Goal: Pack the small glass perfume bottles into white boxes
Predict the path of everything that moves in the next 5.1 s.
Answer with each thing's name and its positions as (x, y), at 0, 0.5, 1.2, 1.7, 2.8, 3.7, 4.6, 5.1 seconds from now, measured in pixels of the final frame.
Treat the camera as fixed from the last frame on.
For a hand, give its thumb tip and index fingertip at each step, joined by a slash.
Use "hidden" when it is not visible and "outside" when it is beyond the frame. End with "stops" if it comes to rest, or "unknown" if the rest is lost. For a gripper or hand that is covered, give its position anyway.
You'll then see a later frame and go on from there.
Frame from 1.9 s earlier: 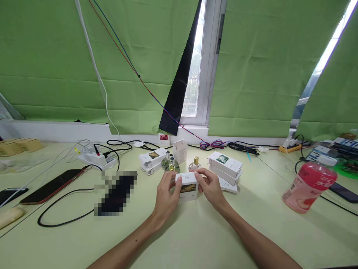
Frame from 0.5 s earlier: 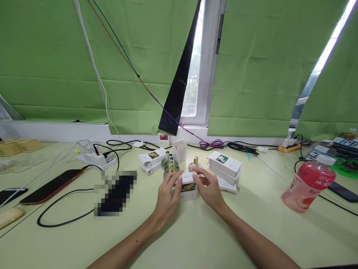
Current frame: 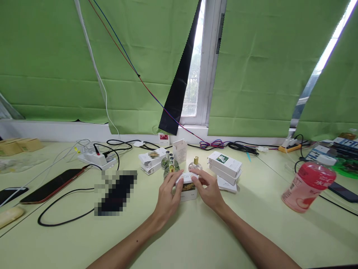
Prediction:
white perfume box with brown picture: (187, 186) (188, 186) (188, 187) (188, 187) (189, 180) (190, 177) (186, 166) (187, 163)
left hand: (181, 180)/(185, 172) (181, 179)/(185, 172) (182, 179)/(186, 172) (188, 185)/(186, 171) (190, 188)/(187, 170) (193, 195)/(195, 195) (187, 193)/(189, 176) (188, 195)/(191, 178)
right hand: (193, 177)/(189, 172) (193, 177)/(189, 172) (193, 177)/(189, 172) (195, 175)/(190, 169) (202, 175)/(199, 166) (198, 182)/(193, 170) (199, 181)/(194, 176) (198, 182)/(191, 178)

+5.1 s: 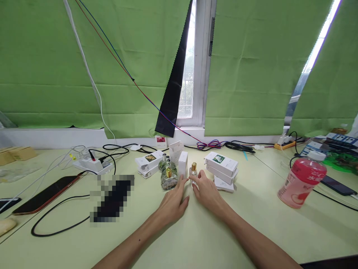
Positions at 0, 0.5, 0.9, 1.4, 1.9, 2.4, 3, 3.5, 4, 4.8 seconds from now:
clear pinkish perfume bottle with gold cap: (194, 173) (191, 174) (190, 176) (187, 179) (187, 178) (185, 182) (182, 184) (182, 185) (184, 185) (186, 187)
left hand: (186, 197)/(189, 179) (188, 195)/(191, 196) (174, 182)/(177, 179) (171, 179)/(168, 169) (174, 181)/(174, 178) (182, 183)/(184, 172) (181, 182)/(184, 172) (183, 190)/(184, 172) (180, 193)/(185, 172) (185, 195)/(187, 172)
right hand: (195, 184)/(189, 180) (194, 184)/(187, 180) (192, 186)/(186, 182) (189, 190)/(182, 188) (189, 188)/(181, 185) (187, 194)/(181, 194) (187, 197)/(180, 202) (201, 175)/(194, 176) (198, 178)/(191, 177) (193, 178)/(189, 172)

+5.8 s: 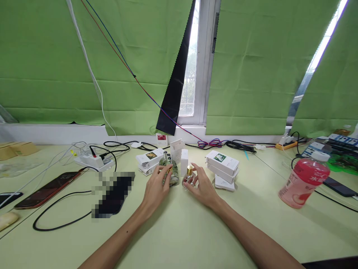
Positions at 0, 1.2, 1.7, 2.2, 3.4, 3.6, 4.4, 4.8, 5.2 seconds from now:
clear pinkish perfume bottle with gold cap: (190, 177) (191, 173) (194, 163) stops
white perfume box with brown picture: (150, 158) (150, 158) (150, 158) (151, 158) (147, 155) (147, 161) (155, 179) (167, 188) (176, 186)
greenish perfume bottle with gold cap: (171, 176) (171, 176) (171, 176) (171, 176) (171, 178) (171, 178) (179, 180) (185, 180) (189, 180)
left hand: (170, 173)/(173, 166) (173, 172)/(173, 164) (152, 165)/(147, 157) (153, 165)/(150, 157) (141, 156)/(139, 150) (140, 159)/(141, 156) (147, 163)/(142, 168) (162, 168)/(160, 172) (169, 173)/(168, 175)
right hand: (186, 182)/(191, 164) (195, 173)/(198, 161) (179, 192)/(173, 178) (174, 192)/(169, 176) (172, 190)/(167, 178) (172, 187)/(167, 178) (183, 186)/(179, 169) (186, 183)/(183, 167) (190, 179)/(185, 165)

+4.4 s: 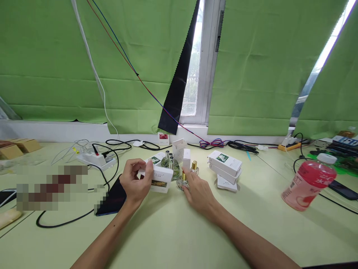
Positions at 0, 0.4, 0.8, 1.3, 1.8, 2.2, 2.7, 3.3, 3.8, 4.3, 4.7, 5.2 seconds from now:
white perfume box with brown picture: (159, 179) (171, 188) (179, 185) (178, 187) (177, 189) (177, 189) (177, 190) (181, 189) (182, 188) (184, 186) stops
greenish perfume bottle with gold cap: (183, 180) (188, 180) (192, 180) (192, 180) (191, 181) (191, 181) (192, 179) (196, 179) (196, 180) (197, 181) (196, 181) (198, 171)
left hand: (150, 162)/(145, 167) (165, 168)/(163, 171) (172, 173)/(170, 174) (170, 178)/(173, 181) (168, 176)/(172, 181) (166, 176)/(171, 182) (165, 177)/(171, 181) (169, 176)/(176, 178) (173, 176)/(181, 173) (182, 182)/(184, 173) (188, 192)/(186, 174) (184, 194)/(185, 176)
right hand: (185, 186)/(182, 168) (188, 183)/(185, 166) (192, 179)/(187, 165) (192, 180)/(188, 166) (191, 177)/(188, 171) (190, 177)/(189, 173) (189, 182)/(188, 169) (192, 183)/(189, 169) (191, 183)/(188, 168) (194, 184)/(188, 170) (195, 185)/(188, 169) (196, 174)/(197, 163)

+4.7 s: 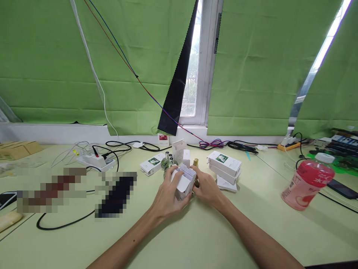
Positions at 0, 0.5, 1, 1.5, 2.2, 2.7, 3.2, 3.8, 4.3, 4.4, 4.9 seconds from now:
white perfume box with brown picture: (184, 184) (182, 184) (184, 195) stops
greenish perfume bottle with gold cap: (196, 182) (198, 172) (198, 171) (195, 176) (194, 179) stops
left hand: (188, 193)/(186, 175) (184, 194)/(185, 176) (186, 202)/(189, 181) (187, 202)/(189, 182) (191, 203)/(188, 182) (189, 202)/(189, 182) stops
right hand: (195, 185)/(188, 169) (196, 174)/(197, 163) (200, 166)/(205, 159) (195, 170)/(201, 165) (194, 172)/(200, 169) (193, 172)/(199, 170) (193, 172)/(200, 170) (193, 172)/(200, 172) (192, 174)/(199, 173) stops

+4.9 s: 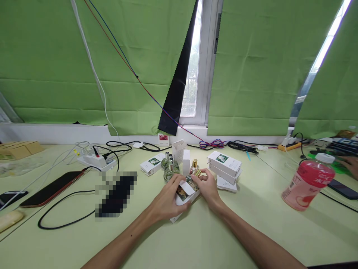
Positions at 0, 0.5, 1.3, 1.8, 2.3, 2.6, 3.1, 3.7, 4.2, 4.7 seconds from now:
right hand: (192, 174)/(198, 173) (191, 175)/(198, 175) (191, 176)/(196, 174) (191, 176)/(196, 176) (191, 177)/(194, 174) (191, 177)/(194, 175) (190, 177)/(196, 178) stops

